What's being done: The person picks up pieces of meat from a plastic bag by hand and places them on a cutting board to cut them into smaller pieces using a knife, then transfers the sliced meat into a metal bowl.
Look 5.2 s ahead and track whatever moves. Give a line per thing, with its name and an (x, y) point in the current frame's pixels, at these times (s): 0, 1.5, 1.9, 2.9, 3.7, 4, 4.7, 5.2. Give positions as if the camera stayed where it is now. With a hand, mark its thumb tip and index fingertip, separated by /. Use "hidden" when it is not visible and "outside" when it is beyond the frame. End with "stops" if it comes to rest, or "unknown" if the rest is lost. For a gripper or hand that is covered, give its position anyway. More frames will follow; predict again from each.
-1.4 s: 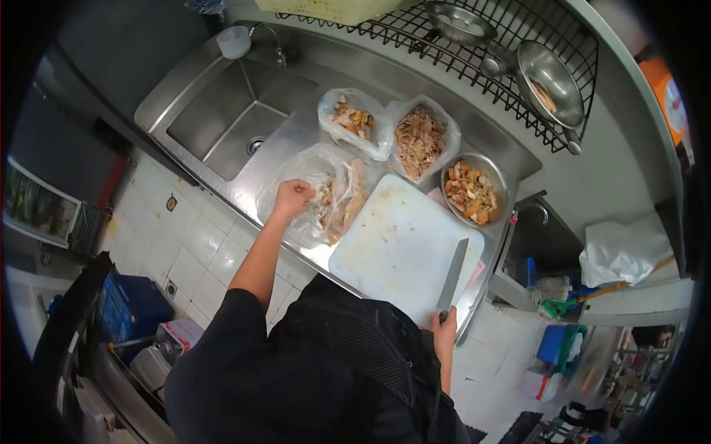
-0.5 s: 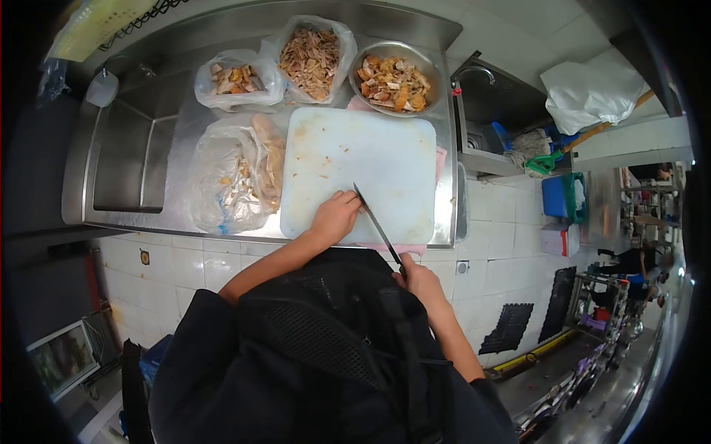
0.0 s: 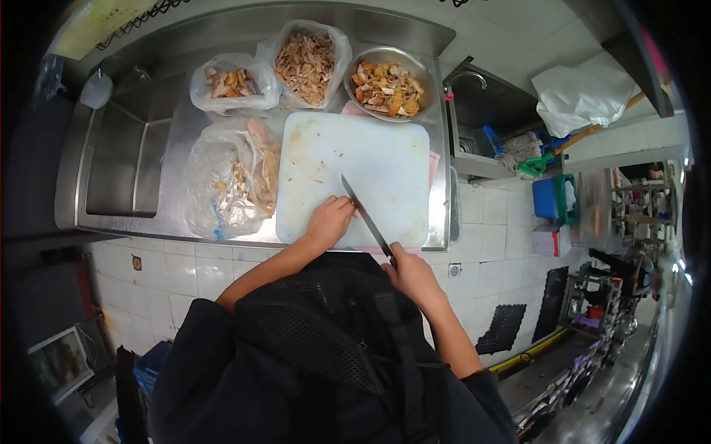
steel cleaver with black handle: (368, 220) (380, 210) (384, 211) (380, 207) (381, 210) (383, 208) (374, 215) (369, 222)
small pinkish meat piece: (354, 212) (392, 190) stops
browned strip of meat: hidden hidden hidden (212, 184) (347, 207) (354, 209) stops
left hand: (351, 209)/(353, 209) (344, 205)/(347, 201) (345, 210)/(349, 203) (205, 181)/(204, 171) (335, 197)/(335, 181) (342, 200)/(348, 182) (340, 194)/(342, 188) (345, 195)/(346, 195)
right hand: (384, 263)/(394, 252) (385, 249)/(394, 241) (388, 253)/(396, 243) (386, 248)/(393, 241) (386, 248)/(395, 238) (388, 246)/(397, 242) (387, 251)/(396, 244) (384, 263)/(393, 256)

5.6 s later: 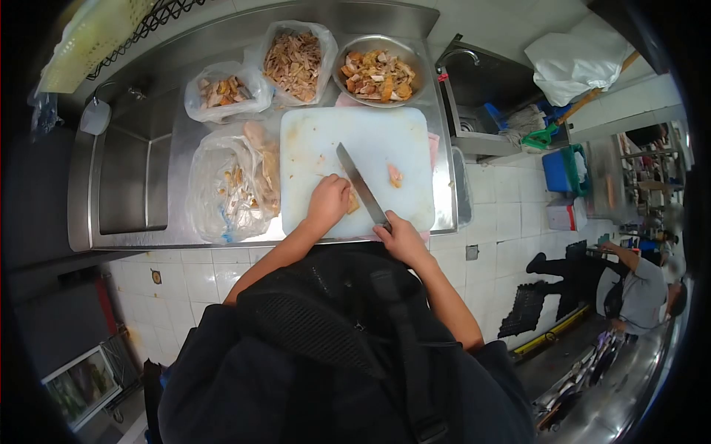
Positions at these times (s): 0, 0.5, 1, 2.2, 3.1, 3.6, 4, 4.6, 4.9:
steel cleaver with black handle: (363, 191) (421, 199) (415, 202) (401, 196) (349, 188) (354, 200) (343, 185) (333, 170) (346, 198)
left hand: (346, 185)/(347, 184) (372, 179)/(374, 175) (389, 161)/(389, 153) (340, 156)/(342, 148) (334, 194)/(341, 182) (332, 195)/(336, 183) (330, 191)/(335, 184) (334, 195)/(339, 189) (334, 200)/(337, 196)
right hand: (377, 224)/(387, 216) (421, 233)/(417, 230) (418, 243)/(417, 240) (407, 235)/(416, 229) (367, 228)/(374, 219) (375, 239)/(383, 229) (364, 221)/(374, 211) (350, 201)/(359, 192) (368, 238)/(377, 226)

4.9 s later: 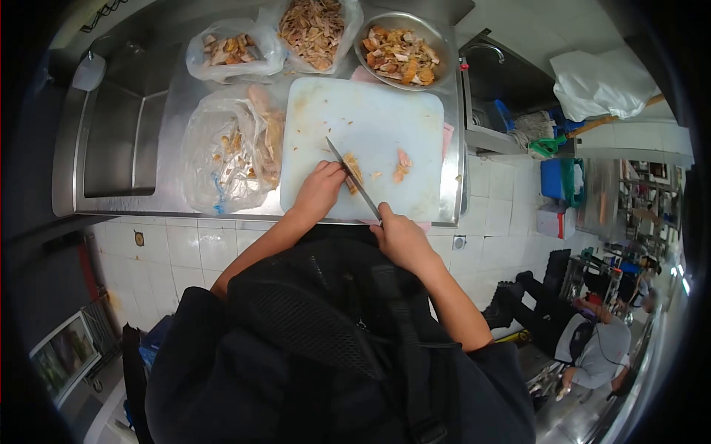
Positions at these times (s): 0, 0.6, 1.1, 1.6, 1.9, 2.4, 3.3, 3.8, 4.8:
steel cleaver with black handle: (354, 180) (348, 170) (335, 148) (408, 156) (416, 174) (404, 198) (363, 114) (413, 169) (413, 165)
browned strip of meat: (352, 173) (353, 173) (352, 168) (393, 173) (396, 170) (395, 171) (303, 7) hidden hidden
left hand: (339, 179)/(344, 175) (340, 178)/(344, 174) (341, 175)/(343, 174) (363, 173)/(365, 167) (380, 170)/(384, 159) (397, 182)/(393, 148) (298, 6)/outside (255, 149)/(258, 146) (206, 140)/(214, 127)
right hand: (373, 225)/(383, 213) (364, 211)/(373, 199) (352, 189)/(359, 181) (411, 199)/(423, 198) (418, 219)/(427, 217) (401, 233)/(399, 230) (362, 146)/(366, 149) (403, 211)/(411, 204) (406, 206)/(414, 200)

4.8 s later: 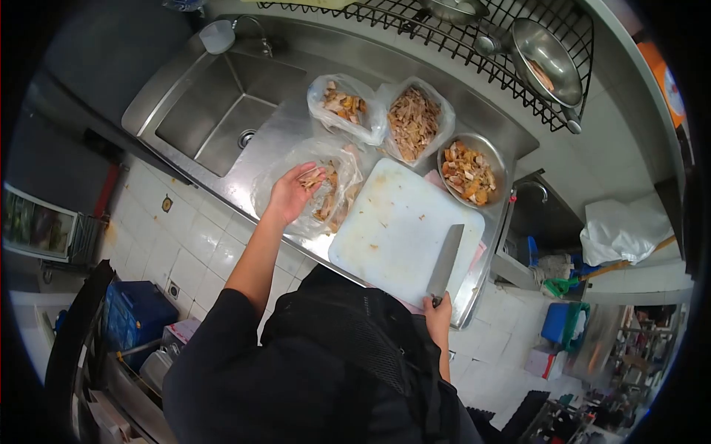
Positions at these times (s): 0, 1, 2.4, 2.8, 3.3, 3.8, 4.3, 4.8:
steel cleaver with black handle: (446, 264) (447, 267) (436, 268) (414, 269) (445, 275) (447, 277) (445, 270) (446, 270)
thin pale meat scrap: (312, 178) (408, 255) (399, 250) (397, 252) (405, 250) (402, 245) (414, 164) hidden
left hand: (303, 165)/(312, 160) (408, 247)/(415, 233) (389, 249)/(392, 242) (386, 254)/(391, 246) (404, 250)/(407, 244) (406, 238)/(408, 234) (415, 147)/(417, 144) (361, 127)/(363, 118)
right hand: (426, 295)/(435, 293) (427, 296)/(438, 295) (420, 298)/(433, 295) (410, 312)/(421, 306) (431, 303)/(436, 304) (431, 302)/(438, 304) (430, 299)/(439, 298) (428, 299)/(438, 298)

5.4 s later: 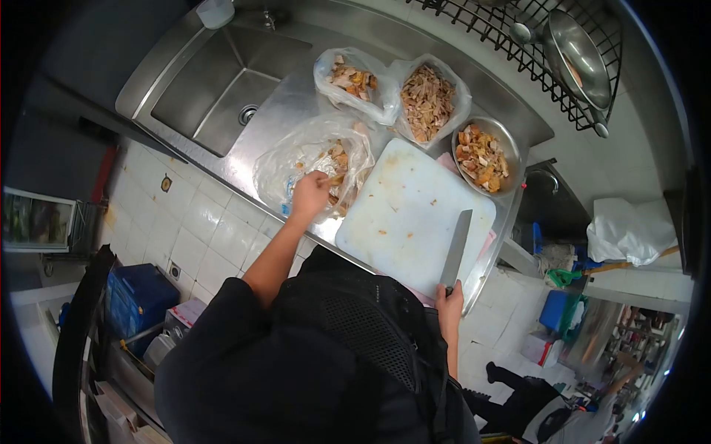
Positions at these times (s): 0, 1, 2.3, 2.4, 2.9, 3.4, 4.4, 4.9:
steel cleaver with black handle: (455, 253) (457, 254) (447, 267) (439, 272) (436, 278) (428, 276) (443, 267) (442, 266)
golden skin-on meat chunk: (332, 181) (411, 244) (417, 254) (413, 252) (409, 252) (409, 253) (415, 245) (419, 236)
left hand: (326, 182)/(325, 175) (403, 251)/(409, 248) (413, 252)/(428, 242) (409, 254)/(423, 242) (405, 256)/(413, 238) (406, 255)/(412, 239) (408, 251)/(416, 225) (413, 216)/(419, 209)
right hand: (441, 283)/(448, 283) (441, 283)/(451, 282) (433, 299)/(441, 297) (427, 307)/(435, 304) (423, 318)/(432, 318) (424, 317)/(431, 316) (433, 304)/(443, 299) (434, 305)/(443, 299)

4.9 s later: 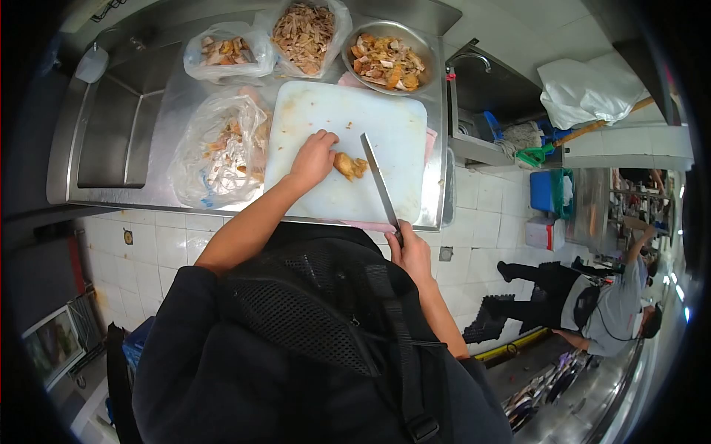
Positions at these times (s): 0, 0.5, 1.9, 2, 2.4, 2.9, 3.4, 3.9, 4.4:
steel cleaver with black handle: (381, 186) (379, 187) (359, 178) (359, 177) (360, 159) (356, 177) (373, 183) (366, 179) (348, 189)
golden skin-on meat chunk: (349, 166) (349, 166) (342, 167) (344, 169) (343, 168) (342, 168) (332, 173) stops
left hand: (331, 149)/(334, 138) (321, 160)/(323, 150) (330, 167)/(334, 156) (333, 169)/(338, 159) (326, 169)/(328, 159) (337, 164)/(340, 149) (319, 193)/(323, 186) (309, 166)/(312, 160) (316, 176)/(317, 165)
right hand: (390, 231)/(399, 220) (392, 225)/(402, 221) (365, 215)/(375, 213) (366, 214)/(376, 211) (365, 210)/(374, 205) (363, 214)/(373, 213) (375, 220)/(385, 219) (370, 224)/(381, 213) (363, 228)/(372, 224)

